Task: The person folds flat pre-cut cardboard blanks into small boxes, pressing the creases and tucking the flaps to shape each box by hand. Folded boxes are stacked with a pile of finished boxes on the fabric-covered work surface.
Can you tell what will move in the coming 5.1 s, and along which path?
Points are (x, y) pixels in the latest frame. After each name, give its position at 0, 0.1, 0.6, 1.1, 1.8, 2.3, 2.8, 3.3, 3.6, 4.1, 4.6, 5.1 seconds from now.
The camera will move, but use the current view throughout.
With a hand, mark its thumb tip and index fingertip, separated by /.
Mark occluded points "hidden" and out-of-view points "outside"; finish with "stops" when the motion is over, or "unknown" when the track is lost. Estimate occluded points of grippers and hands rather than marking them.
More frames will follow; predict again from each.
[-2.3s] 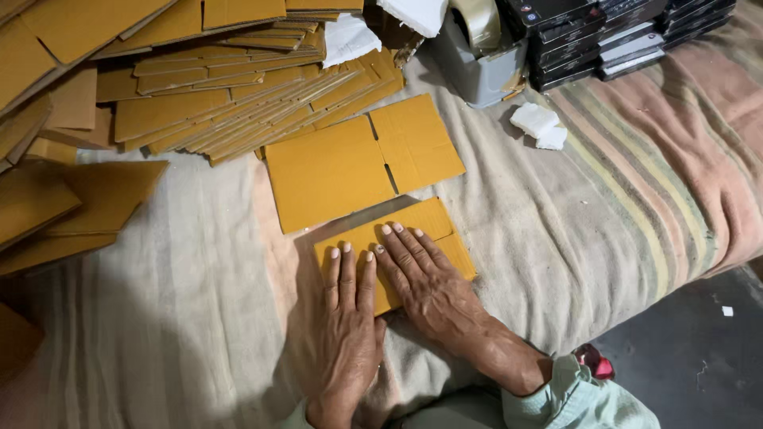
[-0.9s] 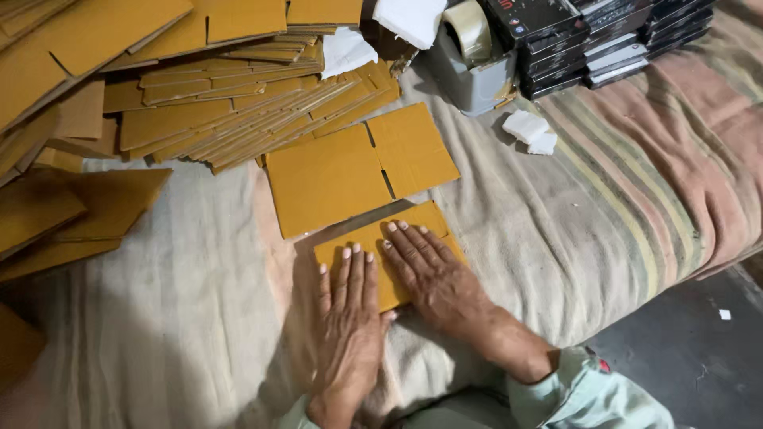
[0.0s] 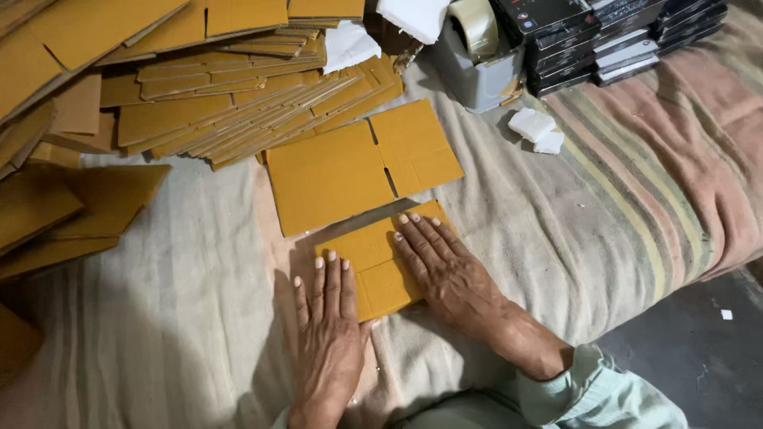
left hand: (376, 321)/(345, 258) (378, 314)/(346, 255) (374, 319)/(343, 261) (383, 318)/(353, 255) (379, 319)/(351, 256) (382, 317)/(360, 254) (366, 299)/(362, 248) (383, 309)/(347, 258) (368, 302)/(338, 258) (355, 225)/(347, 234) (359, 224)/(350, 234) (352, 223)/(345, 223)
right hand: (405, 297)/(398, 230) (403, 293)/(392, 231) (411, 286)/(397, 229) (389, 317)/(379, 240) (404, 304)/(395, 232) (383, 317)/(377, 241) (378, 311)/(372, 245) (387, 313)/(385, 240) (396, 292)/(402, 232) (372, 228)/(384, 221) stops

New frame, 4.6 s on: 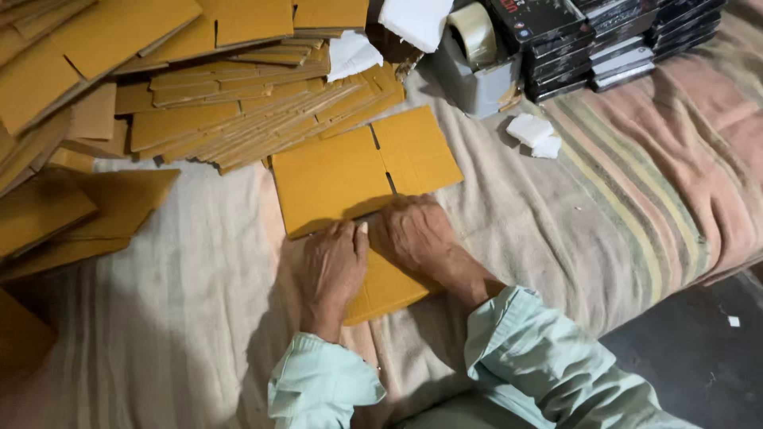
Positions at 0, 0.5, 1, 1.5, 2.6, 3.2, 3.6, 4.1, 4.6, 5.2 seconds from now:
left hand: (362, 227)/(353, 237) (355, 227)/(348, 227) (366, 225)/(355, 225) (365, 226)/(359, 216) (364, 229)/(351, 236) (366, 250)/(345, 224) (360, 229)/(355, 226) (396, 331)/(374, 260) (379, 319)/(341, 258) (362, 291)/(336, 254)
right hand: (378, 231)/(391, 229) (376, 229)/(388, 227) (382, 229)/(394, 228) (372, 230)/(383, 228) (381, 234)/(393, 225) (381, 252)/(383, 212) (368, 229)/(378, 222) (387, 320)/(388, 246) (425, 291)/(422, 225) (417, 267)/(435, 215)

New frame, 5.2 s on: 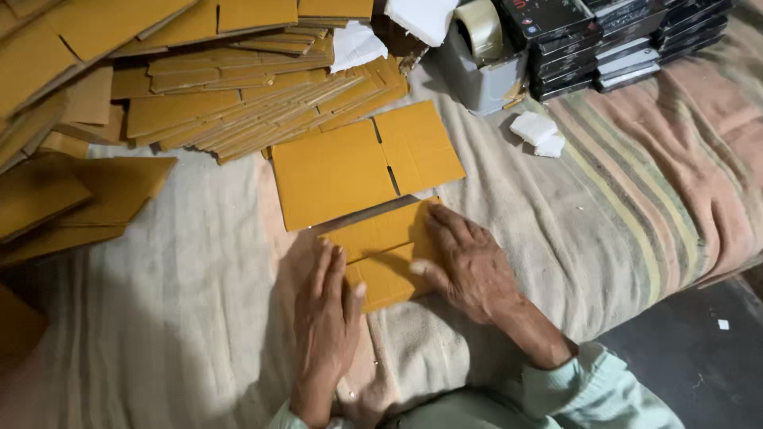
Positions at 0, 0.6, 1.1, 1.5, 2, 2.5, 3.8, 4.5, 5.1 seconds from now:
folded yellow cardboard box: (389, 255) (386, 252) (391, 265) (397, 283) (395, 258) (404, 266) (405, 263) (405, 266) (406, 270)
left hand: (360, 286)/(334, 248) (349, 265)/(319, 240) (357, 280)/(335, 246) (362, 315)/(320, 259) (354, 298)/(315, 251) (333, 317)/(336, 269) (386, 239)/(381, 227) (380, 225)/(370, 231) (370, 227)/(361, 236)
right hand: (416, 263)/(435, 212) (417, 244)/(444, 196) (424, 246)/(435, 200) (446, 281)/(447, 233) (461, 277)/(446, 218) (481, 283)/(455, 236) (392, 231)/(401, 223) (393, 226)/(405, 225) (382, 231)/(406, 229)

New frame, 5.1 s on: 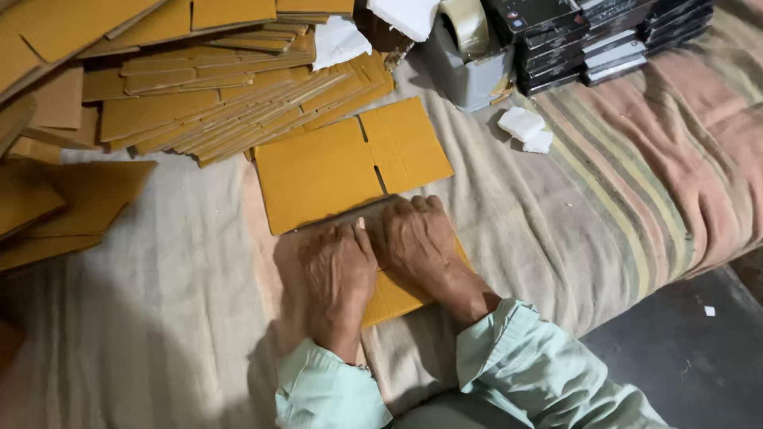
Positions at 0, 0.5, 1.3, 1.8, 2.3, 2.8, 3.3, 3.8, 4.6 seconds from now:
left hand: (359, 227)/(351, 235) (369, 236)/(365, 226) (363, 232)/(357, 238) (363, 233)/(358, 239) (363, 229)/(355, 239) (361, 238)/(358, 235) (358, 237)/(352, 229) (359, 234)/(351, 229) (360, 233)/(353, 236)
right hand: (372, 231)/(395, 228) (374, 231)/(390, 230) (370, 236)/(388, 229) (369, 237)/(388, 232) (371, 234)/(394, 230) (368, 242)/(383, 234) (365, 245)/(370, 235) (370, 242)/(385, 231) (370, 246)/(382, 236)

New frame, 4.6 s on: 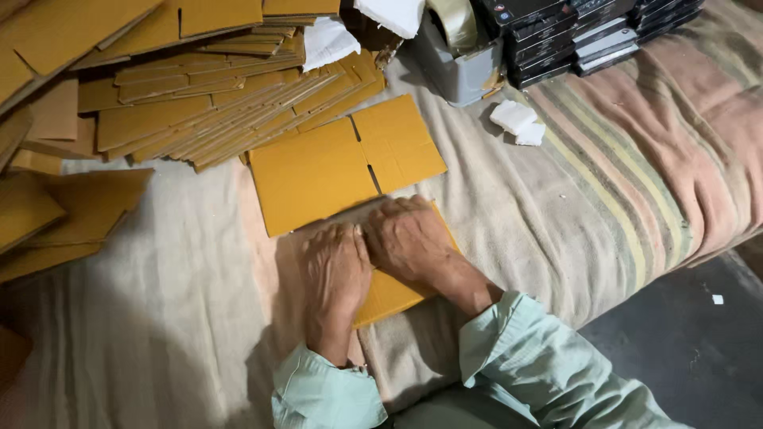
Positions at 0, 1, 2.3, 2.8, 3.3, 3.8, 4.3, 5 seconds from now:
folded yellow cardboard box: (389, 265) (382, 256) (380, 247) (381, 246) (378, 248) (375, 247) (373, 250) (382, 245)
left hand: (358, 233)/(351, 235) (390, 310)/(350, 234) (384, 304)/(341, 240) (372, 307)/(333, 245) (368, 297)/(330, 252) (337, 251)/(308, 225) (322, 253)/(294, 226) (353, 234)/(326, 206)
right hand: (369, 245)/(380, 234) (389, 313)/(373, 225) (401, 278)/(393, 219) (404, 278)/(399, 217) (401, 284)/(404, 217) (398, 226)/(408, 179) (404, 214)/(413, 172) (364, 235)/(368, 191)

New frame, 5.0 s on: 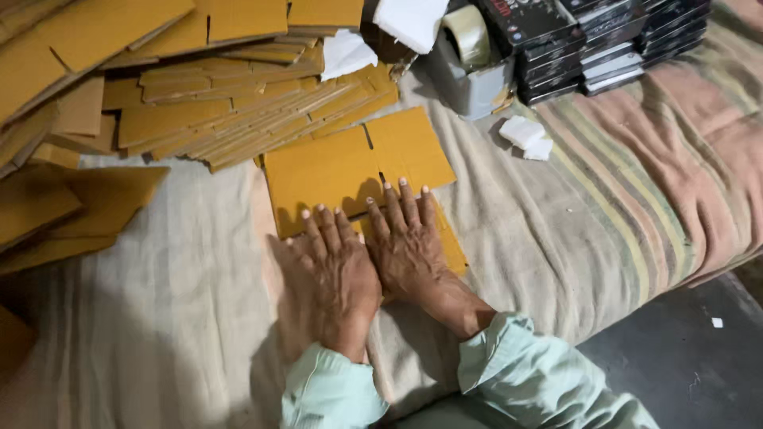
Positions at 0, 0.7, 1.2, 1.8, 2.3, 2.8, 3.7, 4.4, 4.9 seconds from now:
folded yellow cardboard box: (387, 253) (381, 255) (380, 255) (380, 255) (380, 259) (387, 266) (385, 266) (388, 257) (370, 258)
left hand: (359, 240)/(334, 211) (331, 253)/(305, 228) (330, 258)/(304, 229) (344, 252)/(330, 220) (361, 220)/(352, 226) (359, 227)/(349, 237) (382, 315)/(351, 254) (363, 308)/(330, 259) (289, 319)/(281, 273)
right hand: (370, 241)/(376, 199) (412, 228)/(422, 183) (414, 222)/(428, 178) (400, 232)/(412, 192) (376, 236)/(388, 205) (363, 232)/(383, 230) (398, 297)/(405, 219) (444, 276)/(440, 224) (427, 245)/(425, 214)

